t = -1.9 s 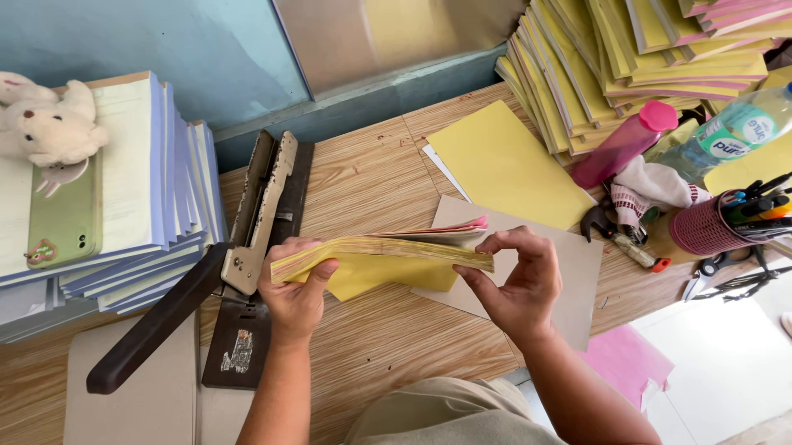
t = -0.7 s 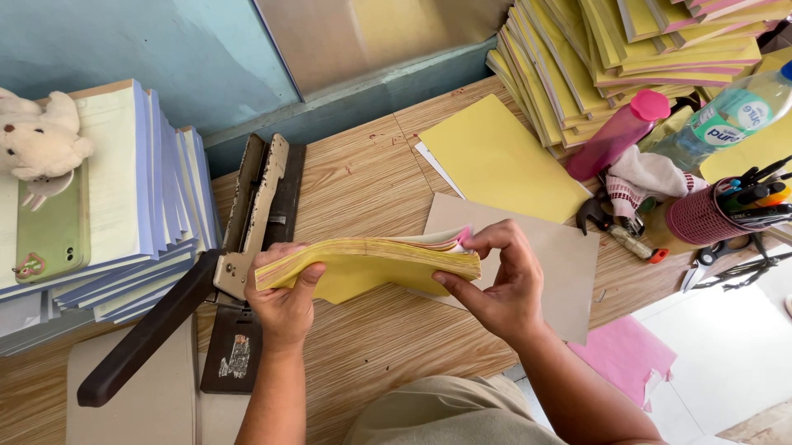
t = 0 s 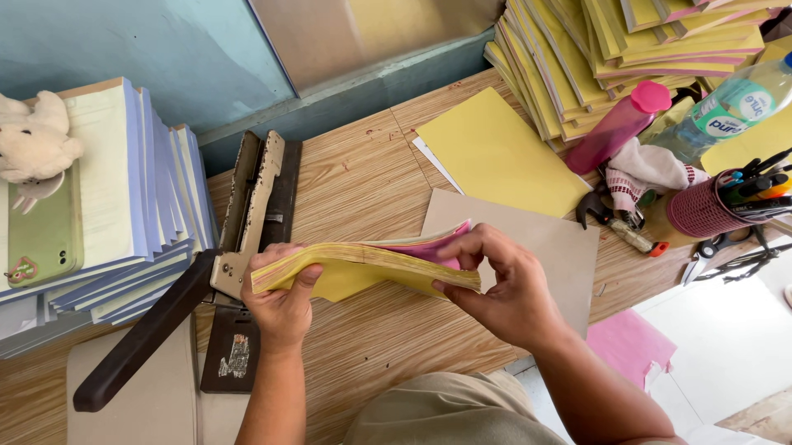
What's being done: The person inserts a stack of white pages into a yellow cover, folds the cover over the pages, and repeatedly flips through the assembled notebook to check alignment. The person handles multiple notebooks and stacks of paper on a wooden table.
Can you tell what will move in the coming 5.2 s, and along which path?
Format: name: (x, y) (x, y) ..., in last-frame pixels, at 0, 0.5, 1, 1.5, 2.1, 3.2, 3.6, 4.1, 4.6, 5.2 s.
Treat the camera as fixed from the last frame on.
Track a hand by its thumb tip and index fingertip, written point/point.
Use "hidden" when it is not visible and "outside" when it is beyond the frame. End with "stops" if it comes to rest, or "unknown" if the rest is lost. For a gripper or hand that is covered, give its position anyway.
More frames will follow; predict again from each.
stack of yellow, pink and white pages: (366, 262) (369, 265) (370, 269) (368, 267) (370, 265) (370, 264) (370, 266) (369, 272) (370, 280) (369, 285)
left hand: (318, 264)/(294, 256) (320, 266)/(297, 257) (324, 268)/(300, 258) (323, 268)/(301, 259) (325, 267)/(302, 258) (322, 269)/(300, 257) (323, 271)/(300, 258) (324, 275)/(303, 261) (325, 277)/(304, 265) (326, 283)/(306, 268)
right hand: (438, 284)/(442, 256) (442, 296)/(457, 286) (446, 303)/(476, 302) (446, 297)/(466, 266) (451, 302)/(484, 281) (456, 305)/(474, 260) (456, 303)/(482, 283) (450, 315)/(472, 299) (459, 328)/(462, 318) (462, 341)/(461, 333)

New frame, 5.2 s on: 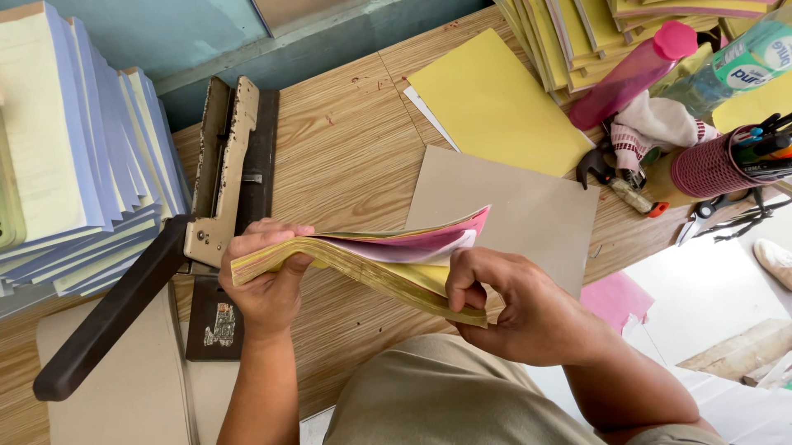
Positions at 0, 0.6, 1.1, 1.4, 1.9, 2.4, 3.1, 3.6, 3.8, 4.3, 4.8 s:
stack of yellow, pink and white pages: (359, 258) (365, 250) (365, 246) (366, 246) (365, 245) (365, 245) (363, 244) (377, 250) (379, 249) (378, 238) (382, 232)
left hand: (310, 256)/(287, 240) (312, 257)/(287, 241) (311, 251)/(284, 239) (313, 250)/(285, 239) (311, 249)/(285, 236) (311, 249)/(285, 237) (310, 247)/(285, 236) (322, 251)/(297, 234) (325, 250)/(298, 236) (320, 262)/(289, 250) (325, 263)/(296, 252)
right hand: (461, 317)/(462, 311) (464, 266)/(495, 252) (458, 274)/(490, 239) (460, 272)/(494, 248) (459, 272)/(489, 245) (458, 272)/(481, 245) (463, 264)/(480, 252) (456, 283)/(499, 270) (459, 280)/(505, 271) (480, 233)/(514, 249) (452, 247)/(505, 172)

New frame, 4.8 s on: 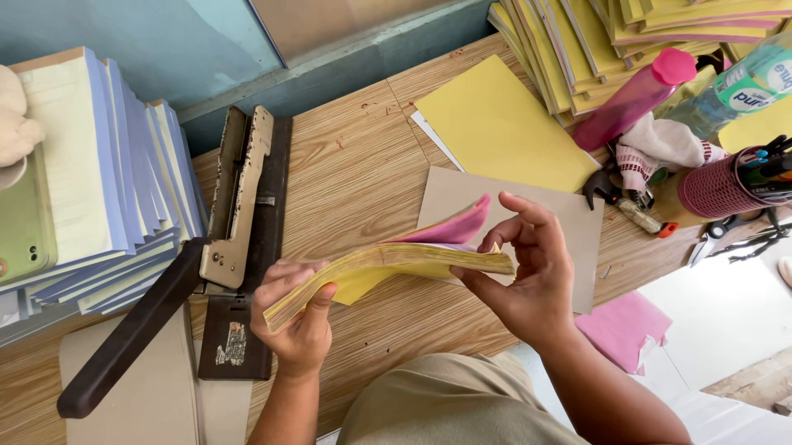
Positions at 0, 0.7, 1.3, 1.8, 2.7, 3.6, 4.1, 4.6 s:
stack of yellow, pink and white pages: (387, 258) (388, 260) (389, 261) (390, 264) (389, 264) (390, 263) (390, 263) (395, 274)
right hand: (455, 272)/(505, 201) (457, 275)/(502, 220) (458, 272)/(506, 248) (468, 280)/(503, 263) (463, 279)/(505, 270) (469, 278)/(504, 269) (468, 280)/(502, 271) (469, 301)/(495, 292)

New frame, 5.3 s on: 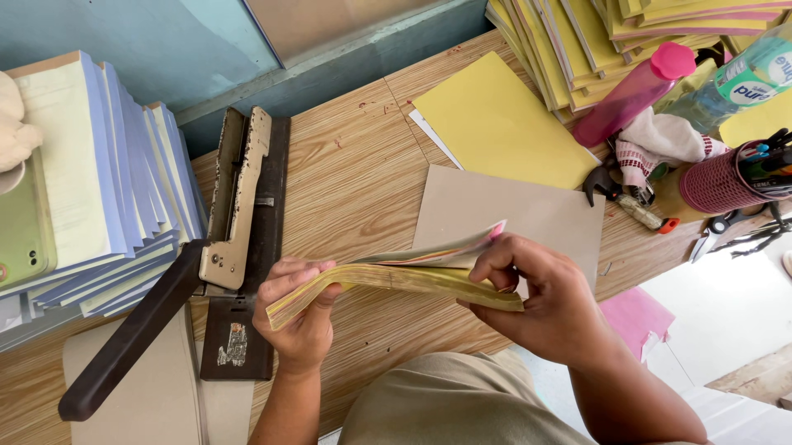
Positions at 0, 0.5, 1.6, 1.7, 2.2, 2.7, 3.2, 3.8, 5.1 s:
right hand: (461, 295)/(478, 281) (469, 282)/(504, 274) (482, 319)/(496, 306) (480, 315)/(512, 304) (471, 294)/(498, 271) (479, 278)/(506, 273) (475, 281)/(503, 275) (485, 281)/(502, 277) (472, 286)/(509, 274)

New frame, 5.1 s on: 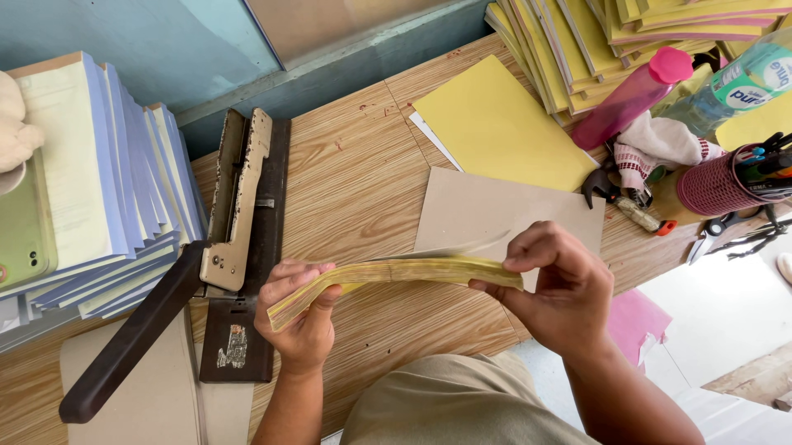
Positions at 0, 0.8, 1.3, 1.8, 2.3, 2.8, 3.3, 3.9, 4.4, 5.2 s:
stack of yellow, pink and white pages: (392, 269) (396, 264) (381, 239) (383, 250) (375, 225) (374, 223) (375, 220) (382, 248) (395, 241) (380, 252)
left hand: (337, 287)/(310, 279) (336, 274)/(305, 271) (328, 255)/(304, 251) (321, 264)/(299, 252) (333, 248)/(319, 241) (326, 246)/(317, 252) (300, 258)/(298, 255) (339, 271)/(316, 243) (351, 269)/(336, 245) (298, 245)/(300, 224)
right hand: (476, 286)/(513, 274) (482, 254)/(530, 265) (439, 226)/(439, 199) (448, 231)/(447, 210) (404, 229)/(405, 207) (421, 220)/(419, 201) (446, 224)/(440, 208) (431, 238)/(430, 211) (428, 231)/(427, 219) (468, 205)/(454, 174)

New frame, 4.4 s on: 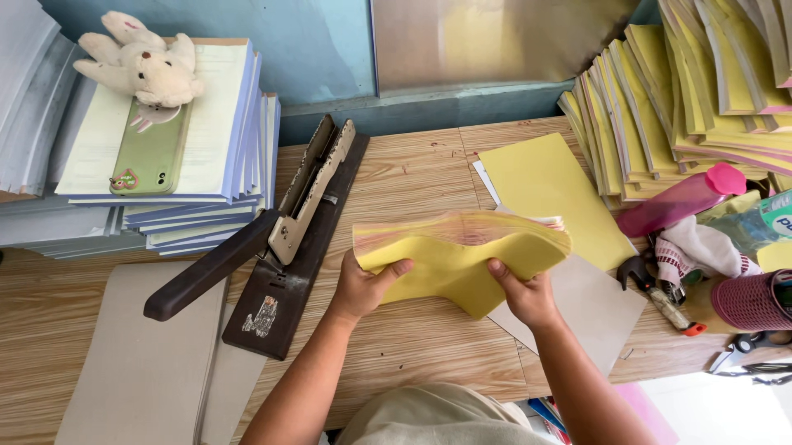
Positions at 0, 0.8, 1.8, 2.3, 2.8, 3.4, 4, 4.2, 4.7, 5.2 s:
stack of yellow, pink and white pages: (455, 257) (454, 255) (444, 239) (436, 272) (432, 285) (436, 291) (428, 282) (431, 276) (430, 290) (428, 299)
left hand: (411, 269)/(405, 245) (400, 224)/(406, 208) (405, 253)/(399, 248) (403, 264)/(392, 258) (407, 272)/(393, 248) (401, 290)/(402, 263) (397, 258)/(387, 246) (393, 254)/(385, 246) (403, 266)/(395, 241) (404, 272)/(394, 260)
right hand: (485, 258)/(487, 248) (537, 240)/(529, 212) (464, 273)/(470, 262) (456, 263)/(461, 262) (460, 287)/(445, 256) (458, 289)/(467, 254) (461, 283)/(459, 248) (463, 272)/(466, 239) (466, 277)/(455, 246) (456, 278)/(445, 246)

